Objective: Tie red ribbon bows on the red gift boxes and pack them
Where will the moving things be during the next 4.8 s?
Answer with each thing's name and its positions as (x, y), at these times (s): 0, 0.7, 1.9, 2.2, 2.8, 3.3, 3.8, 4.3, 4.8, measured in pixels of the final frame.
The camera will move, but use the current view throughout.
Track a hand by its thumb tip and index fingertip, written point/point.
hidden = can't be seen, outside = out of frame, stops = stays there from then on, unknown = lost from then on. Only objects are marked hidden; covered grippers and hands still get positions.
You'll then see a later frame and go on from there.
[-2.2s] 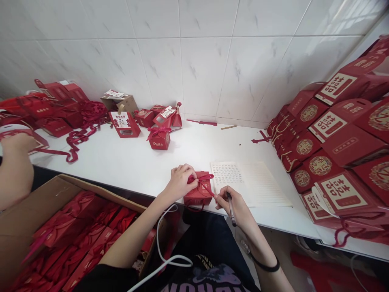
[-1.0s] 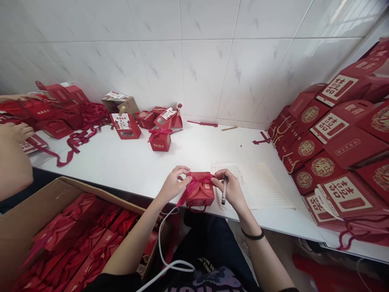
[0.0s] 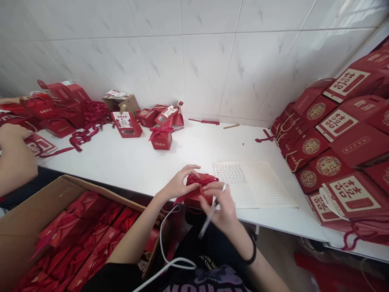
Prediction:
pen with black grip: (210, 216) (190, 210) (224, 217) (235, 216) (227, 189) (236, 189) (235, 191) (247, 183) (211, 167)
left hand: (198, 184)/(198, 180) (201, 182)/(199, 182) (202, 182)/(202, 184) (201, 181)/(201, 181) (194, 177)/(197, 180) (193, 176)/(192, 186) (195, 178)/(195, 183) (192, 201)/(186, 211) (182, 188)/(179, 197)
right hand: (203, 194)/(205, 193) (188, 196)/(185, 202) (216, 197)/(222, 203) (223, 194)/(228, 198) (212, 178)/(217, 178) (215, 178)/(218, 180) (218, 177)/(218, 178) (250, 174)/(249, 168) (226, 172)/(228, 182)

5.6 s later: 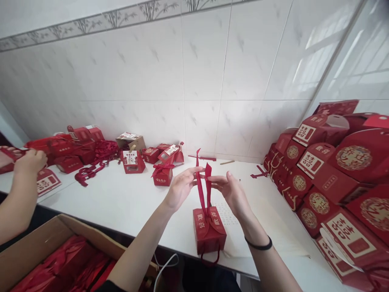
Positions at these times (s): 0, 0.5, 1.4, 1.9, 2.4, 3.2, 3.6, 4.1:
red satin ribbon: (205, 195) (208, 219) (210, 225) (211, 225) (213, 222) (208, 210) (207, 215) (208, 216)
left hand: (193, 176)/(201, 171) (200, 211)/(198, 214) (204, 217)/(206, 220) (203, 218)/(205, 221) (208, 221)/(208, 222) (180, 201)/(184, 206) (172, 201)/(174, 208) (180, 209)/(176, 207)
right hand: (228, 172)/(210, 181) (214, 215)/(210, 219) (214, 219)/(212, 221) (214, 222)/(214, 224) (213, 218)/(217, 224) (232, 204)/(234, 203) (258, 209)/(247, 199) (246, 210)/(250, 203)

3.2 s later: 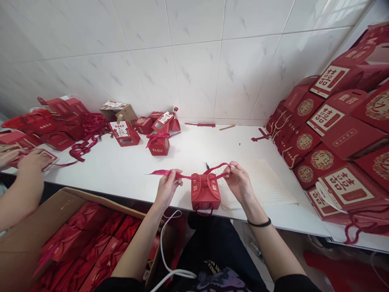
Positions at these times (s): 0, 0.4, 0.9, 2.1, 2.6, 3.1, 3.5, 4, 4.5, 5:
red satin ribbon: (205, 175) (204, 180) (205, 180) (204, 182) (204, 182) (205, 178) (198, 139) (202, 148) (200, 151) (200, 152)
left hand: (176, 169)/(180, 174) (166, 170)/(170, 176) (177, 176)/(173, 175) (146, 167)/(146, 167) (131, 163)/(135, 168) (191, 143)/(190, 145) (203, 134)/(193, 134) (206, 151)/(203, 158) (197, 133)/(201, 141) (204, 142)/(210, 149)
right hand: (230, 167)/(231, 166) (257, 170)/(245, 162) (244, 173)/(248, 166) (257, 171)/(253, 173) (254, 167)/(251, 171) (224, 143)/(222, 148) (202, 144)/(204, 147) (200, 150)/(209, 139) (205, 157)/(211, 159) (202, 171)/(206, 160)

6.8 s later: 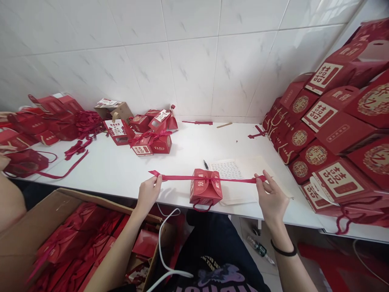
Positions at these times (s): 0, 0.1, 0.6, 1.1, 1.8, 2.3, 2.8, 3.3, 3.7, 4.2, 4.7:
red satin ribbon: (207, 179) (207, 180) (205, 181) (203, 159) (205, 153) (199, 155) (204, 174) (205, 178) (210, 179) (211, 183) (205, 183)
left hand: (161, 176)/(160, 189) (160, 178)/(161, 189) (155, 180)/(157, 189) (196, 133)/(199, 138) (202, 167)/(203, 162) (203, 179)/(203, 180) (202, 180)/(201, 185) (203, 182)/(201, 184) (206, 181)/(204, 183) (206, 182)/(205, 183) (189, 188)/(190, 183)
right hand: (259, 177)/(263, 171) (258, 180)/(262, 172) (253, 176)/(257, 170) (208, 136)/(211, 128) (205, 144)/(212, 148) (200, 138)/(204, 140) (209, 132)/(213, 136) (232, 128)/(234, 133) (261, 143)/(263, 145) (268, 179)/(276, 180) (219, 177)/(220, 182)

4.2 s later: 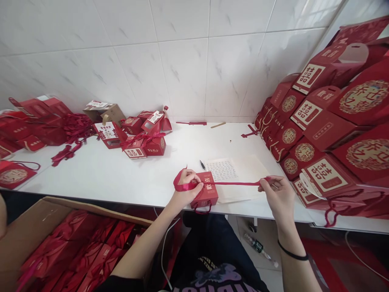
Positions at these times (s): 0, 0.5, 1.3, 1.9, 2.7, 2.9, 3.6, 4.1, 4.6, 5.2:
left hand: (201, 183)/(199, 185) (183, 190)/(185, 185) (194, 188)/(188, 194) (192, 187)/(184, 194) stops
right hand: (260, 178)/(268, 178) (213, 178)/(215, 183) (212, 180)/(218, 189) (214, 184)/(218, 191) (234, 181)/(232, 183) (247, 181)/(243, 182) (214, 180)/(219, 190) (219, 177)/(224, 181) (221, 179)/(227, 182) (219, 180)/(223, 189)

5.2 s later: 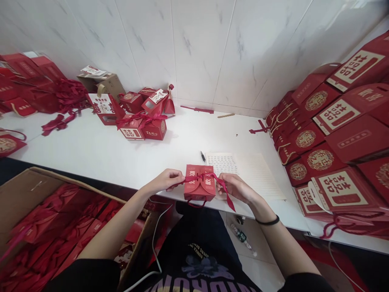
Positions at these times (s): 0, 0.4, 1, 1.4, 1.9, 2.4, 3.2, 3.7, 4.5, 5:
small red gift box: (200, 182) (199, 182) (200, 183) (200, 183) (200, 183) (186, 182) (175, 177) (175, 175) (179, 191) (178, 191)
red satin ribbon: (201, 177) (200, 177) (200, 179) (200, 179) (200, 179) (186, 180) (174, 172) (175, 172) (178, 178) (175, 176)
left hand: (187, 178)/(178, 184) (185, 177)/(177, 184) (185, 179)/(176, 184) (187, 179)/(180, 185) (189, 179)/(187, 187) (174, 184)/(181, 185) (163, 176)/(166, 183) (163, 176)/(161, 183) (164, 180)/(160, 185) (168, 178)/(170, 179)
right hand: (219, 176)/(221, 186) (221, 178)/(225, 182) (218, 180)/(222, 186) (214, 181)/(218, 187) (209, 180)/(211, 187) (196, 177)/(201, 182) (180, 170)/(186, 177) (184, 171)/(191, 175) (186, 174)/(186, 175) (179, 175)/(174, 173)

